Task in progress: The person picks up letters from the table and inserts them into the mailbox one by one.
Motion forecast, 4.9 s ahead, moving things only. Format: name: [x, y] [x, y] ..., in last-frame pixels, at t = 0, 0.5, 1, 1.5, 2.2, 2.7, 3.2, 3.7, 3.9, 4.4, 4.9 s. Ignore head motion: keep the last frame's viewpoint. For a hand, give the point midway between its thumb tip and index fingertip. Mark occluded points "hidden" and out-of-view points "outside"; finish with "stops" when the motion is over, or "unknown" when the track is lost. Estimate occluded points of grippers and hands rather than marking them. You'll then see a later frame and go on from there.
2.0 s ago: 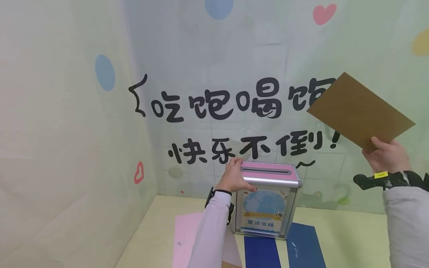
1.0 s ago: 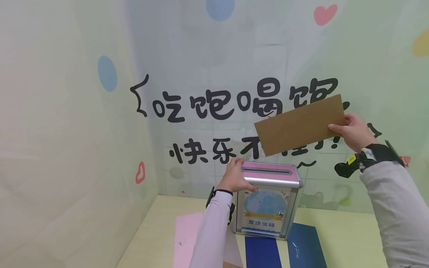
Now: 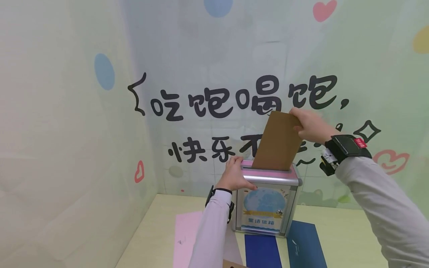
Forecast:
brown envelope: [278, 144] [272, 158] [270, 161] [265, 165] hidden hidden hidden hidden hidden hidden hidden
left hand: [246, 170] [246, 170] [246, 170] [246, 170] [246, 170] [246, 170] [246, 170] [245, 170] [245, 169] [227, 158] [196, 171]
right hand: [287, 125] [277, 138] [273, 154] [269, 165] [263, 165] [266, 161] [267, 170] stops

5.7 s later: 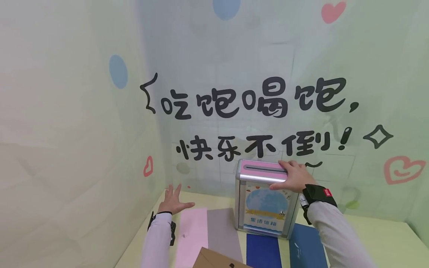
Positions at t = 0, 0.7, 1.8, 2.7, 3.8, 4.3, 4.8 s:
pink envelope: [192, 237] [192, 237] [198, 227] [197, 225] [194, 229] [190, 225] [184, 221]
left hand: [185, 191] [191, 211] [197, 226] [195, 227] [180, 220] [173, 213] [168, 206]

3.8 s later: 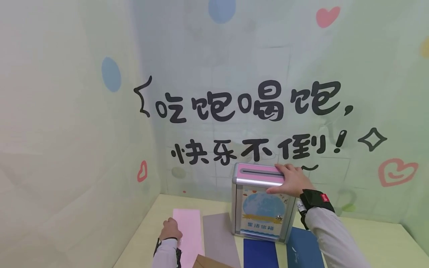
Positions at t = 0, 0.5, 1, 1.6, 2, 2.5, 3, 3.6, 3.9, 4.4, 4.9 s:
pink envelope: [188, 240] [186, 235] [180, 230] [178, 216] [180, 202] [183, 182] [182, 164] [183, 142] [187, 136] [201, 128] [222, 124]
left hand: [175, 226] [168, 218] [163, 211] [160, 198] [162, 189] [163, 175] [162, 164] [162, 145] [165, 139] [178, 131] [198, 124]

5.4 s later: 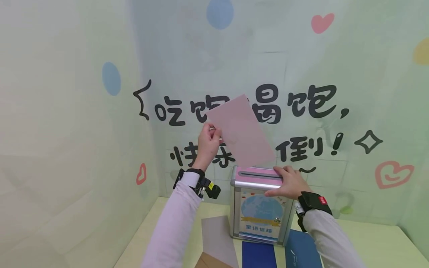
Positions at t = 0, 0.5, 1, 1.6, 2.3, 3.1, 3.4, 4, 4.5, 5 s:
pink envelope: [241, 133] [250, 140] [255, 150] [260, 156] [261, 160] [262, 168] hidden hidden hidden hidden
left hand: [217, 128] [227, 133] [233, 139] [239, 147] [241, 155] [241, 168] [242, 160] [242, 170] [246, 176] [246, 176]

